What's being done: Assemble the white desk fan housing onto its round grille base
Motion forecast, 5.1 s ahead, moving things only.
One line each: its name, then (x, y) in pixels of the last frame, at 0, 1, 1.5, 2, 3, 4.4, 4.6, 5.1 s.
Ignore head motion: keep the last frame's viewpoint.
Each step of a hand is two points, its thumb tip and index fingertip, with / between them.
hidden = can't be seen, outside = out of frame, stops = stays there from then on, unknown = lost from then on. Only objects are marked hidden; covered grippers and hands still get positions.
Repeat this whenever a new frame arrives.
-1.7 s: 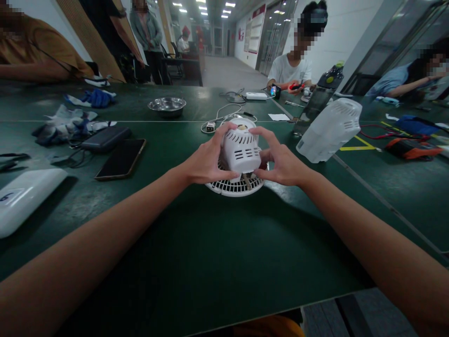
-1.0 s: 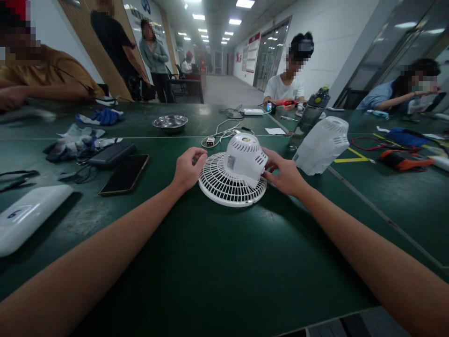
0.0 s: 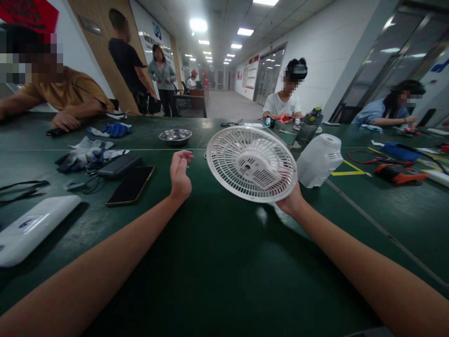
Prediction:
round white fan grille with motor: (251, 165) (236, 182) (230, 177) stops
white vented fan motor housing: (265, 174) (280, 158) (279, 169) (279, 169) hidden hidden hidden hidden
left hand: (183, 160)/(189, 157) (218, 175)/(215, 174) (214, 174)/(212, 171) stops
right hand: (265, 175)/(262, 160) (276, 172)/(289, 152) (312, 160)/(331, 143) (302, 169)/(323, 163) (313, 165)/(334, 156) (269, 179)/(279, 169) (271, 176)/(279, 169) (297, 166)/(299, 173)

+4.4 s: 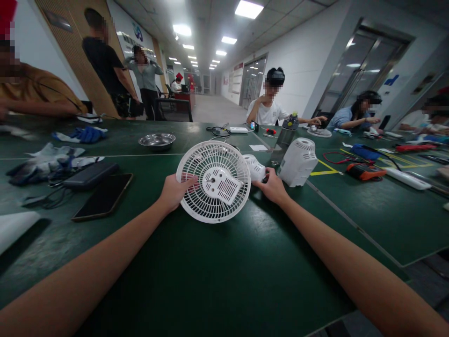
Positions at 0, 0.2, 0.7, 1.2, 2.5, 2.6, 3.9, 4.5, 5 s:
round white fan grille with motor: (213, 182) (214, 182) (213, 181) (213, 182) (214, 184) (213, 190) (213, 203) stops
white vented fan motor housing: (255, 169) (254, 170) (252, 170) (252, 170) (252, 170) (252, 170) (249, 168) (223, 173) (220, 177)
left hand: (197, 178)/(195, 177) (197, 178)/(195, 176) (197, 179)/(195, 176) (197, 178)/(195, 176) (172, 163)/(194, 173) (172, 163)/(195, 173) (197, 178)/(200, 172) stops
right hand: (253, 182)/(263, 171) (254, 179)/(262, 171) (278, 168)/(280, 174) (267, 171)/(269, 177) (239, 189)/(243, 179) (238, 192)/(243, 179) (255, 173)/(261, 164) (231, 194)/(245, 160) (231, 195)/(237, 166)

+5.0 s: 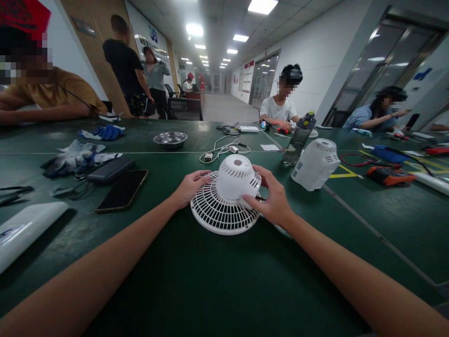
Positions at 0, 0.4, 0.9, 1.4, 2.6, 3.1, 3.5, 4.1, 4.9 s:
round white fan grille with motor: (225, 204) (225, 204) (226, 205) (225, 214) (226, 210) (229, 212) (229, 212) (229, 212) (232, 206)
white vented fan motor housing: (238, 178) (238, 178) (237, 179) (239, 185) (239, 188) (237, 187) (236, 190) (239, 190) (245, 182)
left hand: (211, 178)/(213, 172) (210, 178)/(212, 172) (215, 185)/(218, 174) (227, 206)/(231, 180) (225, 199)/(229, 169) (238, 218)/(230, 160) (230, 227)/(230, 164) (236, 223)/(230, 166) (216, 185)/(212, 164)
right hand: (245, 196)/(251, 166) (246, 196)/(251, 168) (247, 197)/(249, 165) (248, 201)/(249, 167) (245, 210)/(249, 165) (249, 212)/(245, 172) (249, 214)/(242, 176) (242, 214)/(243, 176) (248, 197)/(255, 163)

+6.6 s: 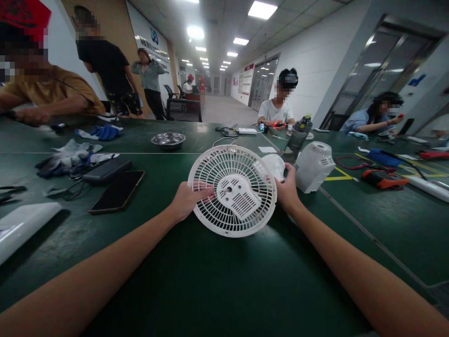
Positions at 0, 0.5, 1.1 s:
round white fan grille with motor: (232, 191) (224, 186) (223, 185)
white vented fan motor housing: (267, 179) (278, 177) (278, 177)

